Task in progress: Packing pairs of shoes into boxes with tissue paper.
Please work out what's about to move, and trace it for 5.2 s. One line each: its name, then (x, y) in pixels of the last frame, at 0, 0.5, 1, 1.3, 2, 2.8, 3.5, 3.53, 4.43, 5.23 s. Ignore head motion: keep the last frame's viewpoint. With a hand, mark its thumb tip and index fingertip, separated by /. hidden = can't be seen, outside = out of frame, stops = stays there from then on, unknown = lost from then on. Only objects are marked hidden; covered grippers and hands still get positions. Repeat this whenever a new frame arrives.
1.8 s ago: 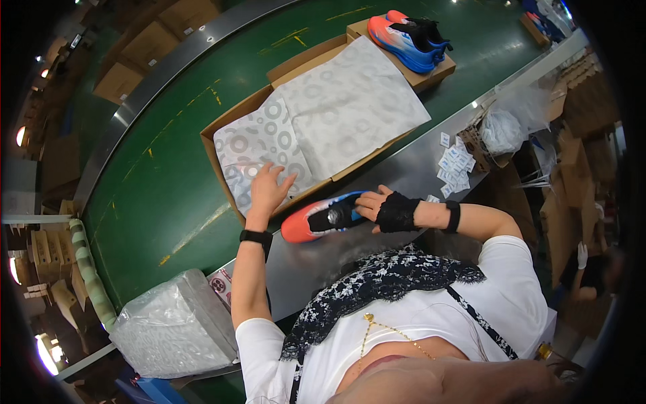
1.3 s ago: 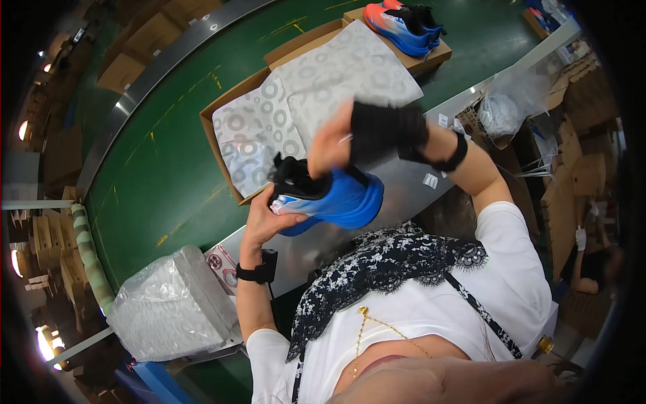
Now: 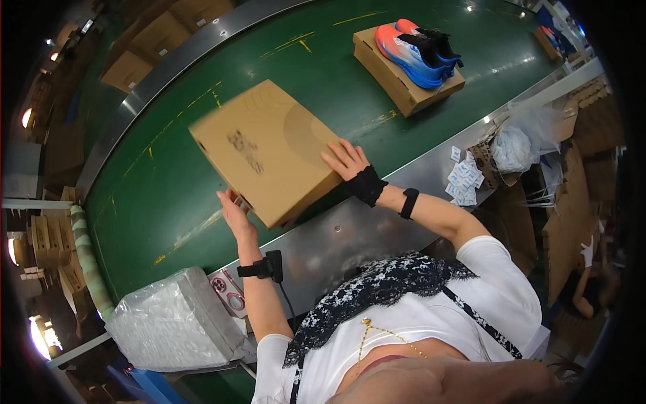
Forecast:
brown cardboard shoebox: (271, 154) (276, 158) (263, 158) (184, 230) hidden hidden hidden hidden hidden hidden
brown cardboard shoebox: (404, 79) (404, 79) (396, 83) (397, 75) (379, 164) (379, 164) (346, 124) (344, 125) (316, 124) (283, 146)
blue and orange sneaker: (412, 58) (412, 58) (412, 58) (402, 55) (349, 135) (317, 217) (316, 255) stops
blue and orange sneaker: (428, 42) (428, 42) (428, 42) (423, 41) (381, 114) (342, 184) (305, 227) stops
left hand: (223, 191)/(235, 185) (245, 195)/(256, 193) (202, 197)/(231, 178) (163, 295)/(170, 270) (170, 315)/(172, 307) (286, 174)/(291, 169) (311, 186)/(306, 184) (308, 182)/(303, 179) (288, 180)/(280, 161) (254, 200)/(246, 185)
right hand: (341, 169)/(331, 146) (341, 165)/(325, 156) (369, 89)/(374, 77) (407, 87)/(407, 97) (362, 172)/(362, 154) (351, 232)/(347, 198) (347, 165)/(343, 148) (345, 170)/(340, 148) (317, 187)/(314, 151) (411, 119)/(423, 112)

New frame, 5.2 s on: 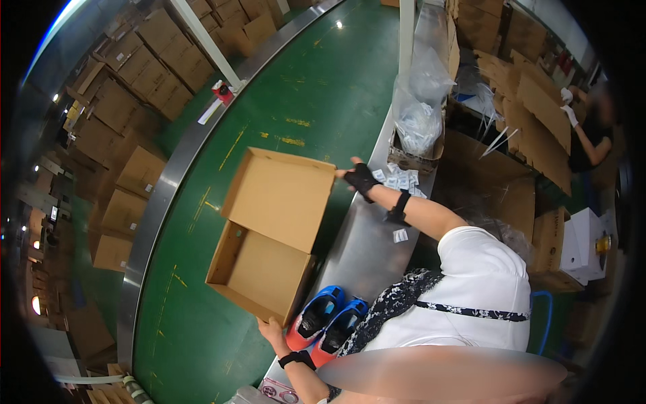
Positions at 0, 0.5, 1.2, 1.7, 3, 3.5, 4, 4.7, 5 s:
brown cardboard shoebox: (264, 265) (277, 249) (274, 251) (273, 262) (259, 287) stops
blue and orange sneaker: (315, 316) (315, 316) (315, 316) (315, 316) (315, 316) (315, 316) (315, 316) (249, 266) (259, 285)
white patterned tissue paper sheet: hidden hidden outside outside (284, 196) (269, 197) (254, 235) (260, 255) (237, 265)
left hand: (269, 317)/(257, 309) (247, 342)/(239, 340) outside outside (199, 334)/(225, 326) (210, 282)/(218, 293) (254, 318)/(255, 315) (257, 337)/(262, 337) (260, 319)/(252, 314)
right hand: (336, 176)/(344, 161) (372, 197)/(370, 193) (314, 296)/(302, 290) (314, 304)/(295, 295) (371, 105)/(370, 95) (370, 105)/(370, 95) (326, 273)/(314, 269) (274, 278)/(284, 273) (274, 297)/(276, 284)

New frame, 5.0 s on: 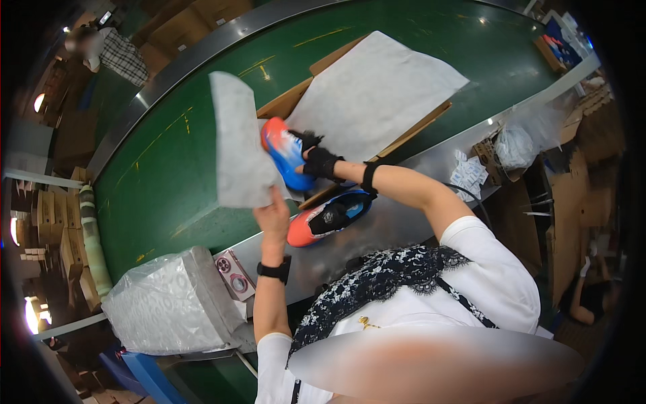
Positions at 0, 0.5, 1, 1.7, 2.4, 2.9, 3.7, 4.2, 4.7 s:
brown cardboard shoebox: (318, 162) (290, 166) (289, 163) (289, 163) (280, 162) (276, 167) (295, 148) (285, 136) (159, 247)
blue and orange sneaker: (331, 216) (331, 216) (327, 213) (354, 222) (285, 140) (283, 136) hidden hidden hidden
left hand: (278, 188)/(272, 179) (310, 167)/(303, 157) (315, 226)/(302, 200) (333, 257)/(314, 205) (272, 142)/(281, 155) (313, 162)/(280, 139) (280, 192)/(274, 188) (225, 167)/(261, 155) (154, 306)/(168, 272)
right hand: (298, 174)/(306, 163) (371, 155)/(374, 145) (355, 222)/(349, 212) (321, 174)/(318, 171) (347, 157)/(345, 165) (339, 180)/(342, 179) (355, 174)/(337, 163) (355, 88)/(360, 61) (398, 152)/(400, 142)

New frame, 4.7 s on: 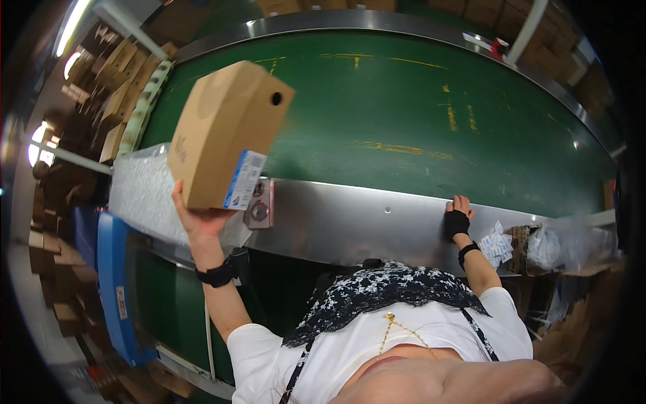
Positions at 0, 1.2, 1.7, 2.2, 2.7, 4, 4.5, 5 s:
left hand: (180, 181)/(213, 164) (326, 226)/(316, 208) (316, 233)/(304, 215) (326, 230)/(314, 212) (323, 229)/(312, 212) unknown
right hand: (450, 205)/(455, 197) (436, 233)/(442, 224) (434, 240)/(440, 231) (440, 238)/(446, 229) stops

